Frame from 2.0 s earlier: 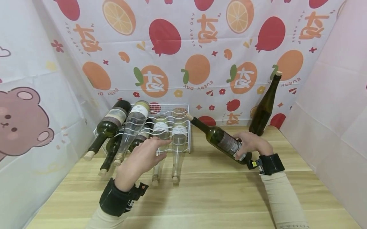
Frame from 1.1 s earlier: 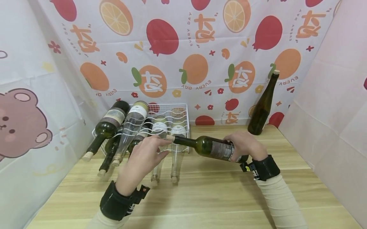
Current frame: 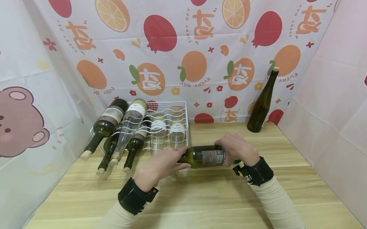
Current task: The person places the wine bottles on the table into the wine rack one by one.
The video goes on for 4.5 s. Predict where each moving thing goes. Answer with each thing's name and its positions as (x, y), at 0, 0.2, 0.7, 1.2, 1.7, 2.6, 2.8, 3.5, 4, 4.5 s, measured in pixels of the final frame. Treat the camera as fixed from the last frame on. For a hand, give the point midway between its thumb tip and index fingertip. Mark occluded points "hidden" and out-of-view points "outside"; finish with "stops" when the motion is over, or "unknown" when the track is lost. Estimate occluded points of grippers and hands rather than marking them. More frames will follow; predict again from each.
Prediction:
green wine bottle with gray label: (201, 157) (201, 157) (199, 154) (196, 145) (188, 134) (169, 121) (162, 122) (154, 124) stops
left hand: (180, 157) (181, 158) (178, 155) (176, 148) (167, 139) (150, 127) (143, 126) (136, 128) (137, 130) (139, 131)
right hand: (212, 156) (212, 157) (210, 153) (213, 138) (217, 142) (210, 159) stops

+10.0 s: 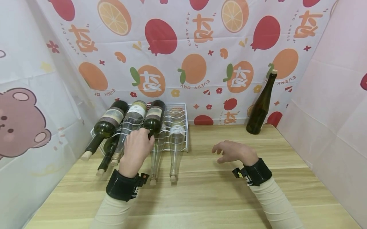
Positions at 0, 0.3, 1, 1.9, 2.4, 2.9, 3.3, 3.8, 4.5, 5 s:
left hand: (140, 135) (140, 138) (140, 141) (140, 139) (139, 139) (140, 139) (144, 133) (159, 136) (170, 144) (170, 143)
right hand: (205, 160) (205, 160) (205, 160) (205, 160) (205, 160) (206, 160) (210, 155) (233, 135) (251, 127) (247, 127)

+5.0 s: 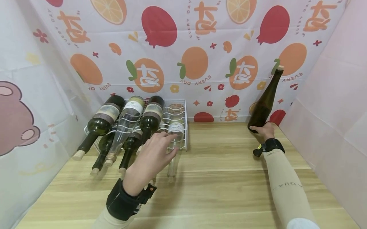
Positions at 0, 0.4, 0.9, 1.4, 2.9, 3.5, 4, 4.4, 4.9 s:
tall tapered dark green wine bottle: (265, 103) (265, 104) (266, 108) (261, 112) (210, 143) (206, 150) (207, 152) (207, 151) (202, 145)
left hand: (168, 144) (167, 143) (167, 144) (167, 144) (174, 145) (181, 154) (188, 156) (190, 159) (186, 153)
right hand: (249, 126) (249, 123) (248, 128) (243, 134) (220, 135) (214, 137) (213, 138) (215, 138) (216, 130)

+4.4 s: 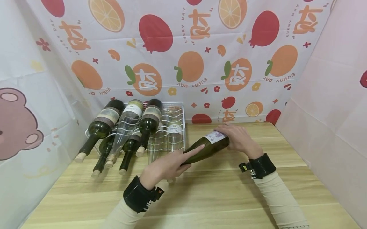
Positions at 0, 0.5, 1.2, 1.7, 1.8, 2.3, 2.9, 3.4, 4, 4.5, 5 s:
tall tapered dark green wine bottle: (201, 149) (197, 143) (186, 133) (180, 130) (177, 129) (172, 126) (168, 124) (167, 125) (171, 124) stops
left hand: (188, 158) (184, 153) (171, 143) (166, 140) (164, 138) (161, 137) (160, 134) (160, 133) (165, 131) (166, 129) (167, 126)
right hand: (212, 138) (213, 130) (214, 130) (214, 141) (214, 142) (212, 145) stops

